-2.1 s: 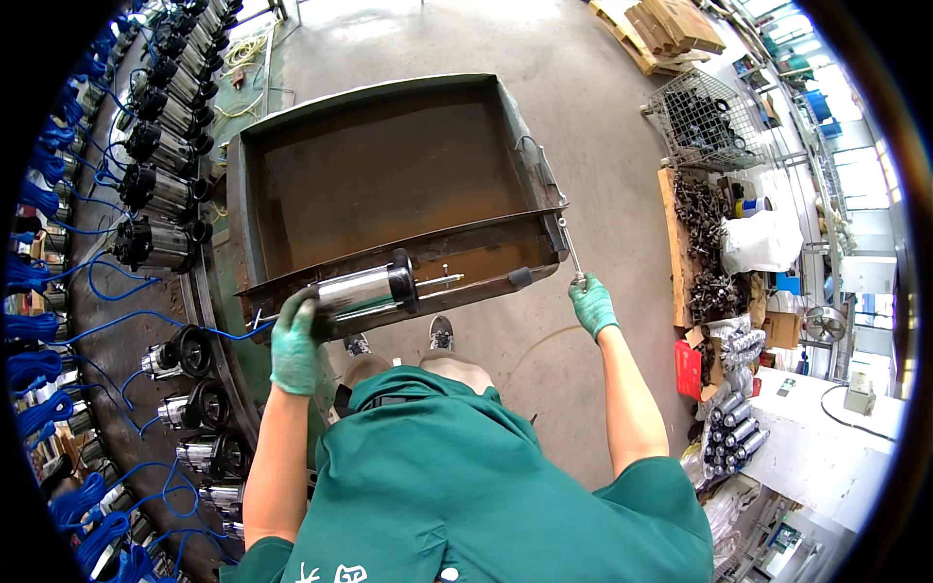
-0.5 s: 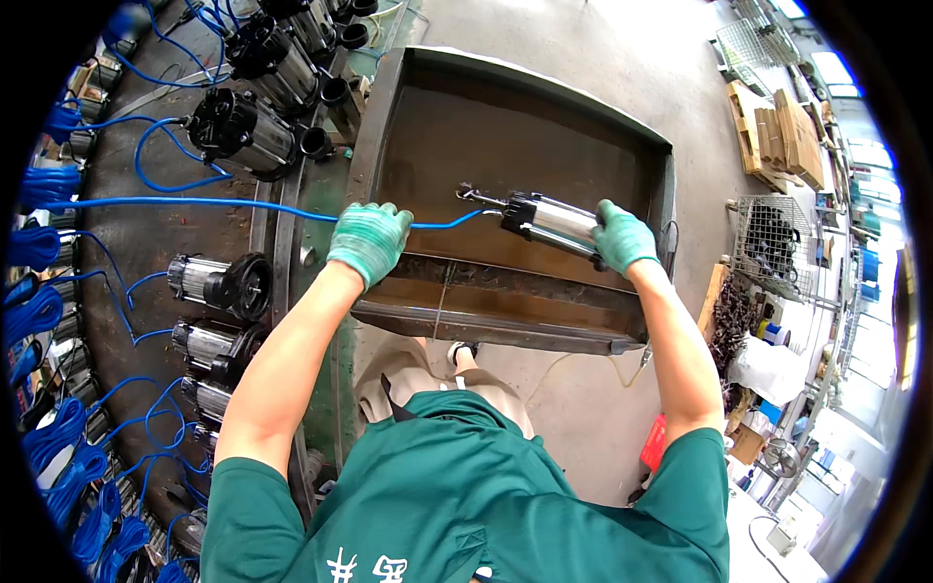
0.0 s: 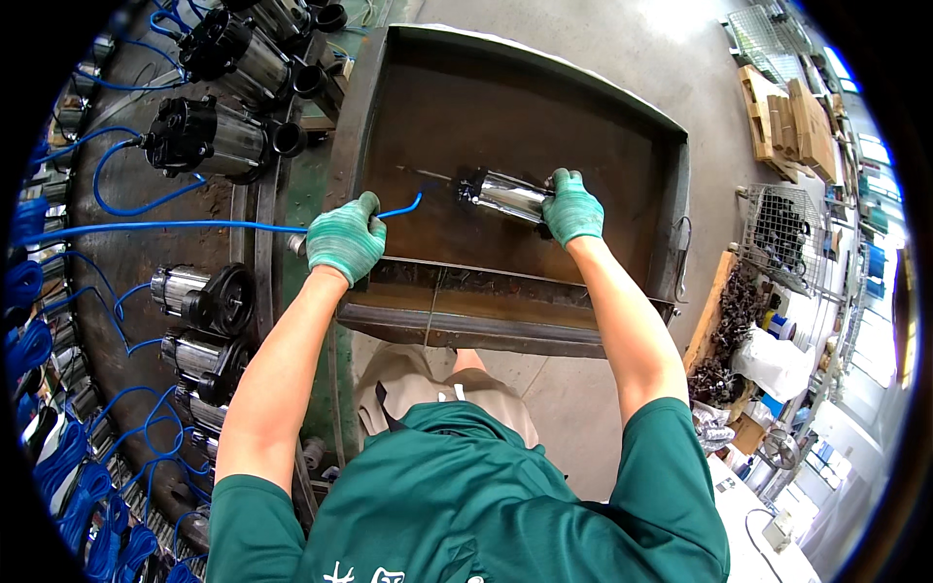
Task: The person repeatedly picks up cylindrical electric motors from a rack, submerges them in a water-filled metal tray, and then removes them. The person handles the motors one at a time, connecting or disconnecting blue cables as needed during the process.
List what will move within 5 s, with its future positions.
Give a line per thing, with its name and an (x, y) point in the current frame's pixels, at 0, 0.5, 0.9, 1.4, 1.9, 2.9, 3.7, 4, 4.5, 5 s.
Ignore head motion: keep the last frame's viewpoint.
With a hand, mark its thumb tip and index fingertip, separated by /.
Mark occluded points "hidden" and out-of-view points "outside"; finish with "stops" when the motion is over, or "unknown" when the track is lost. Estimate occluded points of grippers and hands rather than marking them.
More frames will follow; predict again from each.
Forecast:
left hand: (373, 220)/(372, 211) (368, 218)/(365, 211) (372, 210)/(359, 212) (364, 209)/(350, 214) stops
right hand: (551, 199)/(556, 178) (555, 210)/(565, 200) (629, 252)/(633, 259) (627, 246)/(628, 259) stops

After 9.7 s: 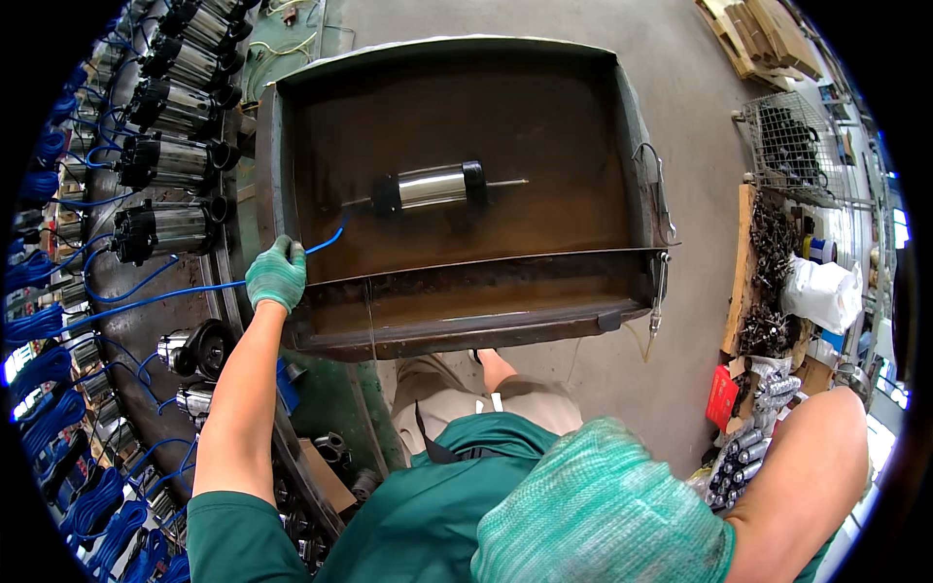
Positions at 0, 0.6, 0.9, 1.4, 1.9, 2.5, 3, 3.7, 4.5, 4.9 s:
right hand: (506, 476)/(508, 464) (476, 388)/(479, 382) (488, 442)/(484, 428) (588, 195)/(599, 211) (593, 190)/(602, 215) stops

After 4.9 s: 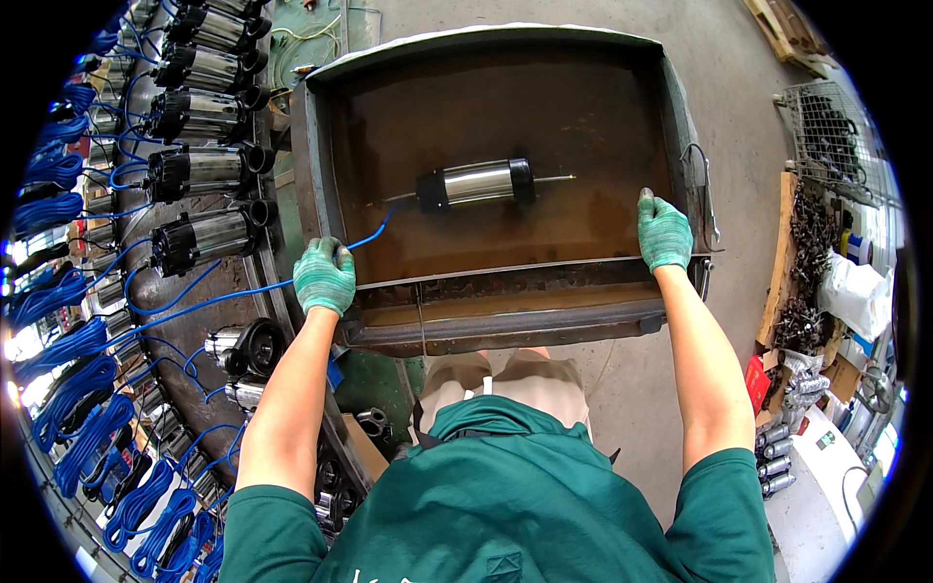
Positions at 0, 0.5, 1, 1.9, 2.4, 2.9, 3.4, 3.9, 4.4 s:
steel and black cylindrical motor: (477, 184) (477, 184) (502, 175) (489, 196) (489, 200) (486, 200) (448, 230) (417, 315) (461, 317)
blue power cable: hidden (291, 270) (254, 278) stops
metal T-handle screw: (399, 197) hidden hidden hidden hidden hidden (338, 225) (313, 337) (352, 337)
metal clamp rod with brass tip: (554, 178) (554, 178) (555, 179) (538, 211) (536, 216) (532, 216) (543, 261) (528, 310) (560, 314)
right hand: (644, 190)/(647, 213) (642, 190)/(645, 213) (639, 189)/(637, 212) (635, 189)/(631, 212) (634, 188)/(633, 212) (635, 188)/(634, 209) (583, 229)/(583, 211) (549, 288)/(546, 285) (573, 296)/(567, 298)

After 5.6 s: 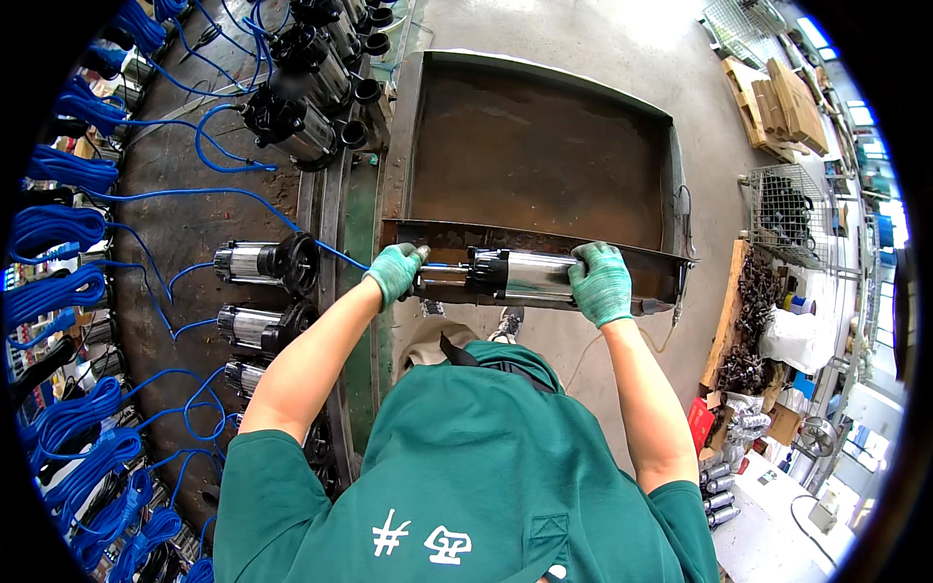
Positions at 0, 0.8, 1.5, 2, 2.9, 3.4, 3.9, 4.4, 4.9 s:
metal T-handle screw: (433, 267) (434, 266) (431, 269) (434, 267) (400, 248) (393, 234) (393, 234) hidden hidden
left hand: (432, 250)/(424, 265) (429, 256)/(427, 257) (427, 280)/(425, 258) (429, 278)/(426, 258) (377, 242)/(383, 266) (361, 260)/(356, 267) (472, 304)/(472, 251) (487, 297)/(483, 233) (491, 296)/(486, 233)
right hand: (577, 263)/(579, 254) (576, 263)/(578, 256) (576, 262)/(578, 257) (576, 262)/(578, 256) (574, 261)/(575, 255) (571, 261)/(574, 257) (571, 253)/(573, 246) (604, 261)/(591, 299) (587, 293)/(587, 290)

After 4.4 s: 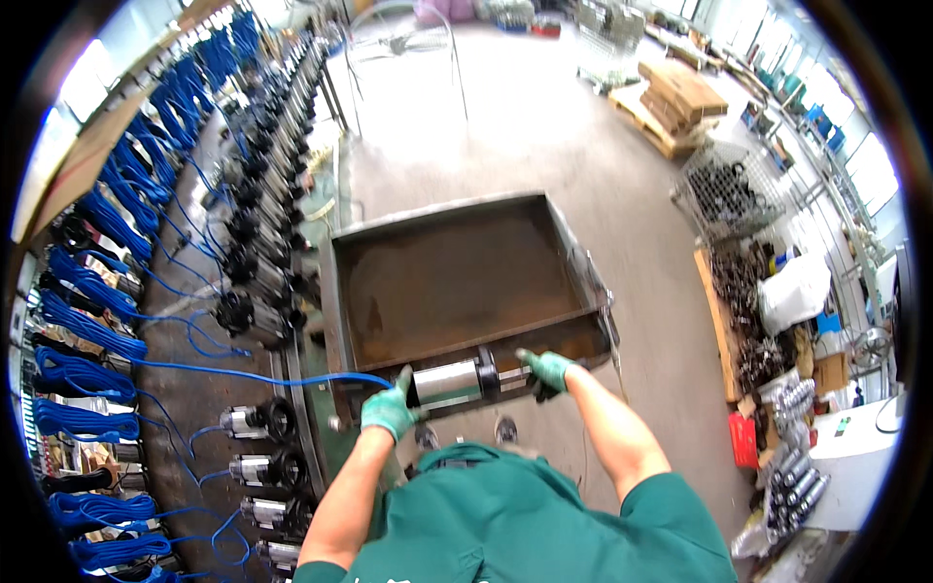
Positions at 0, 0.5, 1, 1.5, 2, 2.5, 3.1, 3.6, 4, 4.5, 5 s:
steel and black cylindrical motor: (449, 383) (454, 380) (454, 379) (451, 381) (447, 381) (448, 380) (526, 364) (543, 357) (541, 356) (489, 372) (457, 378)
blue power cable: (284, 382) (284, 382) (284, 382) (284, 382) (284, 382) (284, 382) (352, 373) (400, 368) (403, 371) (331, 378) (307, 402)
metal clamp rod with brass tip: (513, 375) (517, 375) (515, 374) (514, 373) (510, 374) (513, 372) (611, 336) stops
left hand: (427, 414)/(409, 364) (430, 412)/(412, 364) (428, 410)/(412, 364) (428, 410)/(411, 365) (423, 412)/(405, 364) (419, 402)/(397, 363) (366, 366)/(373, 365) (432, 370)/(429, 362) (441, 372)/(436, 365) (350, 371)/(351, 369) (318, 391)/(321, 387)
right hand: (521, 349)/(531, 386) (525, 382)/(527, 379) (520, 364)/(520, 382) (527, 378)/(515, 372) (519, 371)/(509, 357) (524, 374)/(513, 362) (611, 350)/(614, 342) (617, 356)/(623, 347) (566, 359)/(568, 349) (542, 352)/(545, 341) (512, 357)/(516, 347)

